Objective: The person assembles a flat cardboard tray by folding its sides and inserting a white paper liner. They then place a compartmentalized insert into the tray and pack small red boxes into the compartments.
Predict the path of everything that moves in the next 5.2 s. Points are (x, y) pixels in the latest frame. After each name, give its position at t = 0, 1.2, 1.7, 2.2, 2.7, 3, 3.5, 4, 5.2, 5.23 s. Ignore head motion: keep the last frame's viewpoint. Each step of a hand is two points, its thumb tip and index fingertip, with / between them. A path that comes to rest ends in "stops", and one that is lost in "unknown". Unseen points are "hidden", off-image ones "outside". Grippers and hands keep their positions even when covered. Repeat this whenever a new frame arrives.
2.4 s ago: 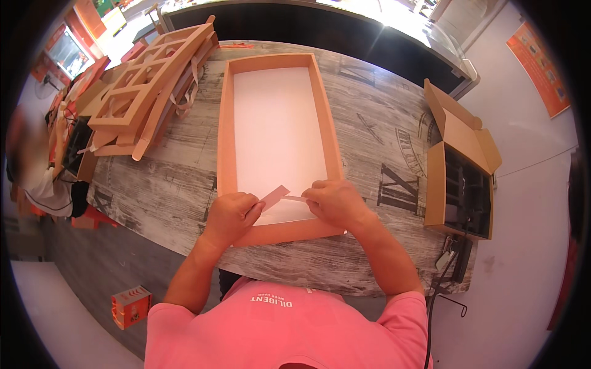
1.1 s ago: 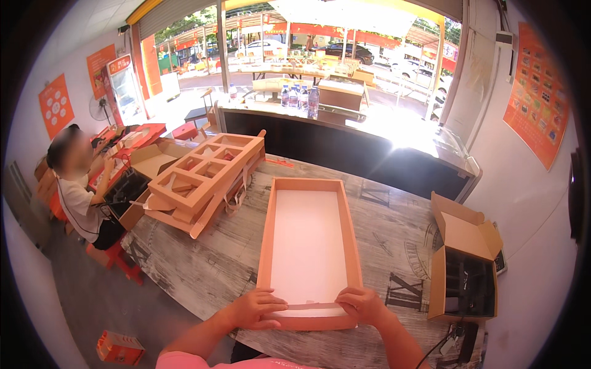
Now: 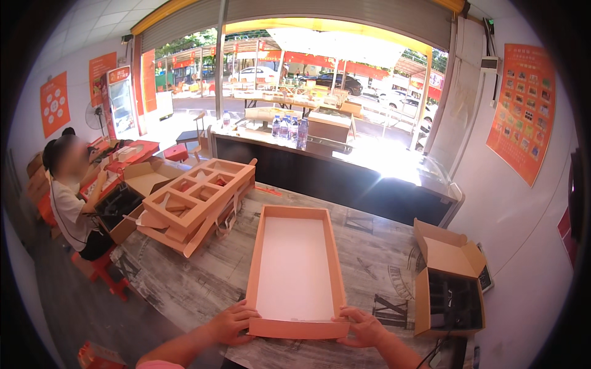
left hand: (254, 336)/(262, 321) (259, 317)/(249, 318) (259, 315)/(249, 314) (259, 314)/(247, 316) (256, 312)/(243, 316) (255, 312)/(244, 312) (277, 324)/(271, 316) (285, 329)/(267, 320) (285, 321)/(271, 314) (285, 321)/(271, 314)
right hand: (339, 339)/(334, 320) (334, 326)/(336, 316) (334, 325)/(334, 315) (332, 325)/(337, 312) (326, 322)/(330, 303) (325, 325)/(328, 312) (327, 323)/(330, 318) (313, 332)/(312, 325) stops

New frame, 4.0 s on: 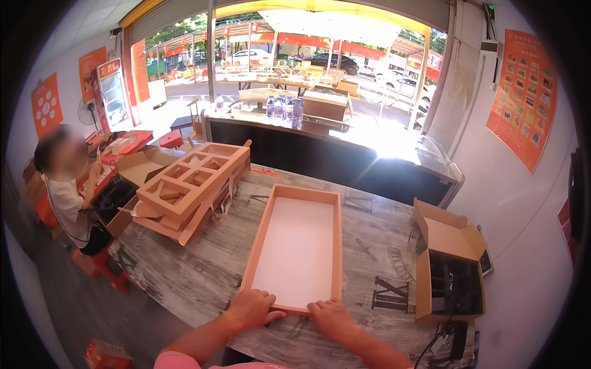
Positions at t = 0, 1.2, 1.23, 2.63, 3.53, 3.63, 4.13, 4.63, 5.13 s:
left hand: (285, 314)/(266, 306) (285, 307)/(270, 300) (285, 307)/(270, 300) (285, 306)/(270, 299) (285, 306)/(269, 300) (285, 306)/(270, 300) (285, 306)/(271, 298) (199, 230)/(193, 214) (187, 226)/(186, 202)
right hand: (313, 316)/(312, 309) (311, 314)/(313, 310) (312, 314)/(313, 310) (313, 313)/(313, 309) (312, 313)/(313, 308) (312, 313)/(313, 309) (314, 313)/(315, 308) (326, 310)/(331, 300) (325, 309)/(330, 299)

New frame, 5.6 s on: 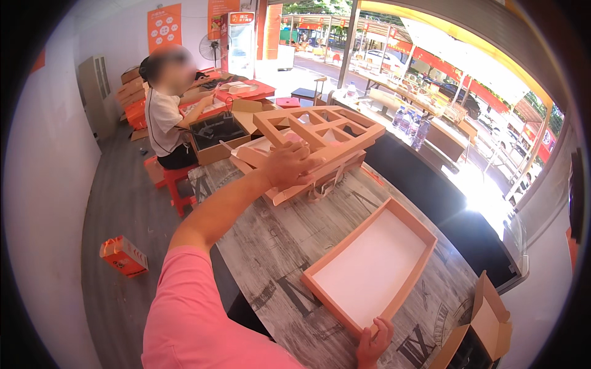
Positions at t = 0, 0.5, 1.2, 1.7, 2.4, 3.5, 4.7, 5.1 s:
cardboard insert with compartments: (319, 131) (382, 216) (370, 266) (360, 272) (361, 264) (374, 254) stops
left hand: (312, 177)/(322, 162) (357, 308)/(384, 282) (371, 342)/(390, 327) (364, 352)/(373, 332) (345, 338)/(363, 325) (333, 298)/(339, 285) (322, 303)/(325, 292) (324, 303)/(327, 292)
right hand: (366, 329)/(375, 322) (364, 328)/(372, 321) (355, 329)/(372, 322) (379, 327)/(394, 315) (391, 283)/(407, 273) (391, 298)/(398, 283) (386, 300)/(386, 292) (388, 301)/(387, 294)

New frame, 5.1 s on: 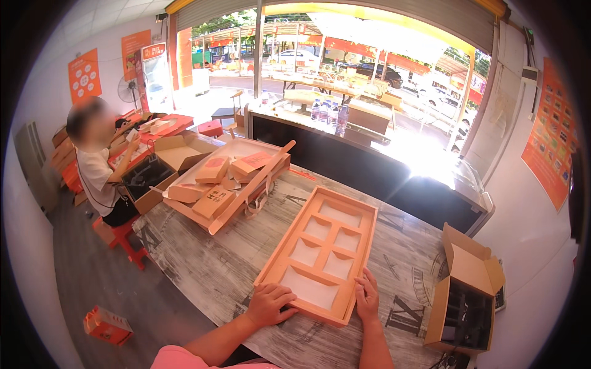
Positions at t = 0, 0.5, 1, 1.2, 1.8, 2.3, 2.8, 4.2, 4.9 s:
left hand: (296, 309)/(294, 298) (297, 310)/(294, 298) (100, 335)/(125, 341) outside outside (186, 346)/(252, 331) (281, 289)/(301, 277) (256, 284)/(249, 261) (264, 284)/(262, 271)

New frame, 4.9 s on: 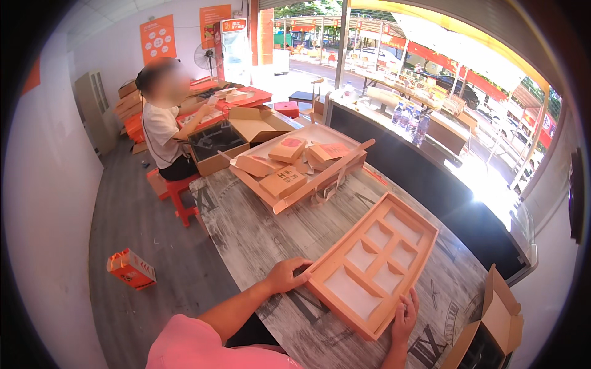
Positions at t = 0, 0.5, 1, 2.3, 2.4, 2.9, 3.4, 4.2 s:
left hand: (310, 276)/(311, 263) (307, 273)/(306, 268) (340, 328)/(338, 324) outside outside (331, 260)/(327, 254) (280, 191)/(272, 177) (294, 159)/(275, 145)

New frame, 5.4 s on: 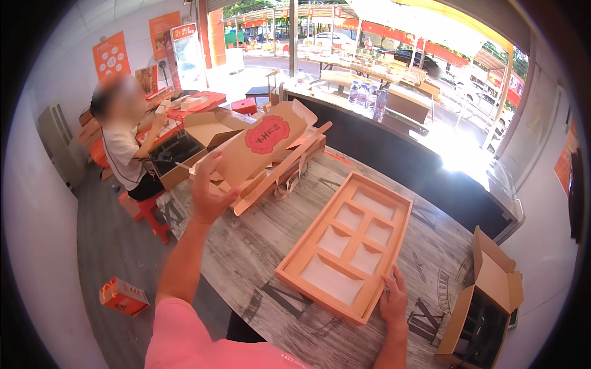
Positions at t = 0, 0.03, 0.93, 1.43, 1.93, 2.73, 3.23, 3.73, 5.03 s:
cardboard tray with white interior: (352, 245) (351, 246) (356, 243) (364, 254) (354, 255) stops
long kraft box with red labels: (261, 141) (264, 144) (344, 273) (341, 250) (347, 246) (337, 293) (332, 302) (325, 317) (322, 330)
left hand: (242, 187)/(220, 157) (243, 192)/(221, 162) (308, 301)/(305, 272) (314, 280)/(308, 256) (310, 267)/(304, 240) (287, 301)/(297, 239) (315, 286)/(322, 258) (333, 295)/(335, 274) (335, 307)/(339, 289)
right hand: (383, 289)/(382, 280) (382, 289)/(382, 280) (368, 297)/(377, 286) (352, 299)/(358, 294) (334, 293)/(340, 286) (322, 326)/(342, 278) (345, 313)/(324, 300) (350, 310)/(370, 285) (361, 307)/(362, 308)

